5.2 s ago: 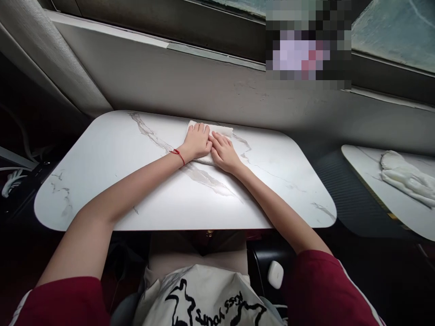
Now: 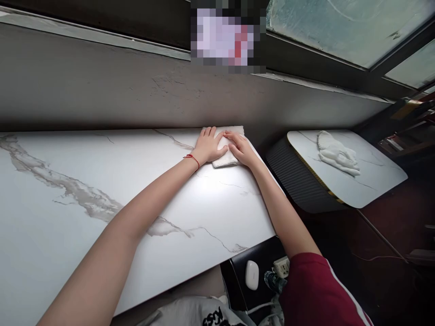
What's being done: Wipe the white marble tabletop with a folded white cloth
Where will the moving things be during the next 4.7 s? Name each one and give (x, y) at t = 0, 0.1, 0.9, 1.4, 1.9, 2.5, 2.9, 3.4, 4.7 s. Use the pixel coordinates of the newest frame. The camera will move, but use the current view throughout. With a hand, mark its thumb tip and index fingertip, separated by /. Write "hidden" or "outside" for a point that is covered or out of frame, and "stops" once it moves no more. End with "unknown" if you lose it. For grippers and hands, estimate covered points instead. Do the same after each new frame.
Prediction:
folded white cloth: (225, 147) (228, 145) (235, 147) (270, 197) (257, 207) (246, 169) (228, 144) (223, 140) (231, 192)
left hand: (227, 146)/(223, 133) (230, 143)/(227, 133) (238, 149)/(234, 136) (267, 196)/(265, 176) (279, 222)/(287, 199) (249, 171)/(245, 156) (230, 146)/(225, 133) (223, 140)/(220, 130) (228, 174)/(224, 169)
right hand: (230, 144)/(222, 136) (233, 143)/(227, 135) (243, 148)/(234, 138) (272, 198)/(269, 182) (269, 219)/(260, 200) (252, 171)/(247, 159) (232, 146)/(227, 136) (226, 139)/(222, 130) (234, 175)/(229, 178)

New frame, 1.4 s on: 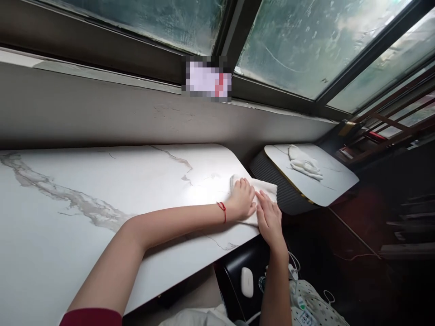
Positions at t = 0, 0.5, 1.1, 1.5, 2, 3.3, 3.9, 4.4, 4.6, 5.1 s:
folded white cloth: (254, 201) (244, 211) (233, 179) (216, 158) (211, 155) (221, 199) (228, 228) (220, 209) (210, 190) (190, 164)
left hand: (251, 200)/(248, 183) (263, 223)/(267, 202) (235, 180)/(231, 167) (218, 160)/(213, 149) (211, 155)/(208, 147) (217, 183)/(214, 180) (233, 227)/(236, 204) (225, 205)/(221, 182) (214, 187)/(209, 168) (192, 160)/(188, 150)
right hand: (255, 202)/(251, 188) (254, 220)/(245, 204) (237, 180)/(233, 170) (220, 160)/(215, 151) (214, 154)/(210, 146) (222, 184)/(218, 187) (238, 223)/(237, 202) (227, 199)/(224, 182) (215, 181)/(213, 167) (193, 158)/(194, 147)

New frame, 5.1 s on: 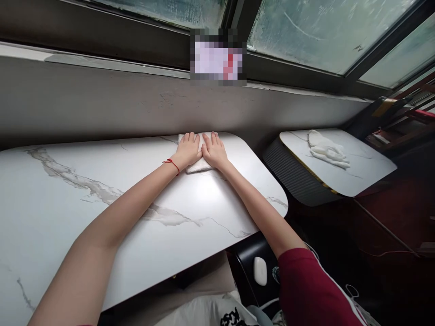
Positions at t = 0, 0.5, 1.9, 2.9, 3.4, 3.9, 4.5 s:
folded white cloth: (200, 152) (192, 148) (197, 188) (182, 205) (162, 165) (150, 152) (149, 152)
left hand: (202, 147)/(197, 137) (193, 141)/(189, 134) (202, 183)/(193, 164) (184, 199)/(180, 177) (160, 162)/(156, 149) (146, 146)/(145, 137) (146, 149)/(145, 138)
right hand: (203, 145)/(204, 134) (195, 139)/(197, 130) (201, 177)/(199, 161) (184, 194)/(184, 173) (166, 161)/(162, 149) (153, 145)/(152, 138) (150, 147)/(151, 140)

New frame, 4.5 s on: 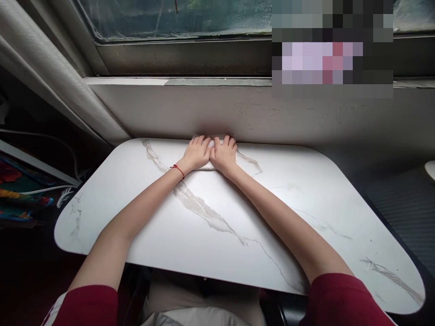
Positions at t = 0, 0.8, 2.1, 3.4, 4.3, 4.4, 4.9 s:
folded white cloth: (211, 152) (190, 199) (151, 203) (169, 154) (95, 223) (90, 228) (95, 210)
left hand: (209, 149)/(210, 140) (186, 206)/(184, 187) (143, 197)/(148, 191) (165, 149)/(163, 140) (89, 225)/(81, 209) (84, 229)/(75, 213) (91, 204)/(81, 191)
right hand: (213, 148)/(215, 141) (191, 198)/(191, 178) (149, 197)/(150, 183) (171, 149)/(169, 145) (91, 224)/(93, 206) (86, 228)/(89, 211) (95, 202)/(93, 192)

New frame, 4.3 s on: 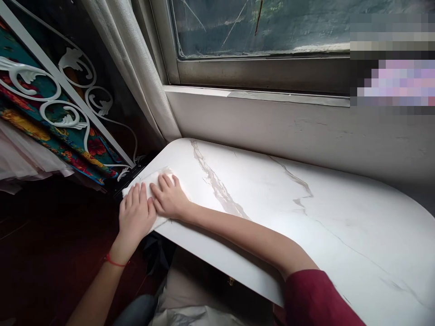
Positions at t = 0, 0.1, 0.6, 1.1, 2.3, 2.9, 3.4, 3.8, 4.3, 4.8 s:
folded white cloth: (152, 197) (149, 200) (152, 187) (175, 155) (185, 146) (191, 172) (179, 208) (178, 207) (182, 202) (196, 180)
left hand: (150, 198)/(145, 184) (146, 200)/(140, 186) (151, 182)/(145, 170) (174, 153)/(169, 145) (185, 145)/(179, 137) (188, 170)/(184, 158) (179, 209)/(173, 193) (179, 210)/(174, 193) (181, 201)/(178, 185) (197, 179)/(193, 166)
right hand: (151, 197)/(153, 184) (148, 199)/(149, 187) (154, 181)/(153, 173) (177, 153)/(176, 148) (189, 144)/(188, 139) (193, 170)/(193, 161) (181, 212)/(182, 194) (180, 212)/(181, 188) (184, 205)/(184, 182) (201, 182)/(199, 165)

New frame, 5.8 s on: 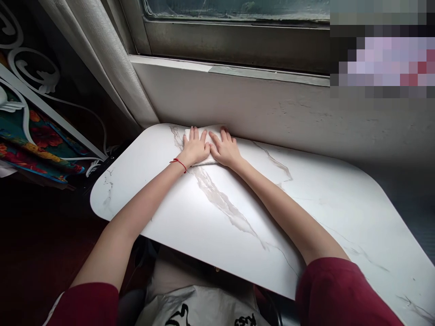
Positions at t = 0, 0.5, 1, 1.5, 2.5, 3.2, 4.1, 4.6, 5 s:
folded white cloth: (207, 146) (205, 147) (220, 174) (246, 229) (262, 187) (273, 157) (286, 188) (305, 260) (321, 252)
left hand: (207, 143)/(204, 132) (207, 145)/(203, 132) (224, 173)/(216, 155) (248, 240)/(246, 194) (270, 201)/(254, 158) (282, 163)/(270, 143) (296, 205)/(285, 171) (317, 294)/(306, 228) (327, 275)/(324, 220)
right hand: (210, 146)/(210, 133) (210, 147)/(210, 134) (234, 181)/(228, 165) (246, 218)/(248, 225) (263, 183)/(251, 176) (278, 152)/(265, 147) (291, 188)/(276, 177) (318, 271)/(302, 235) (330, 253)/(312, 228)

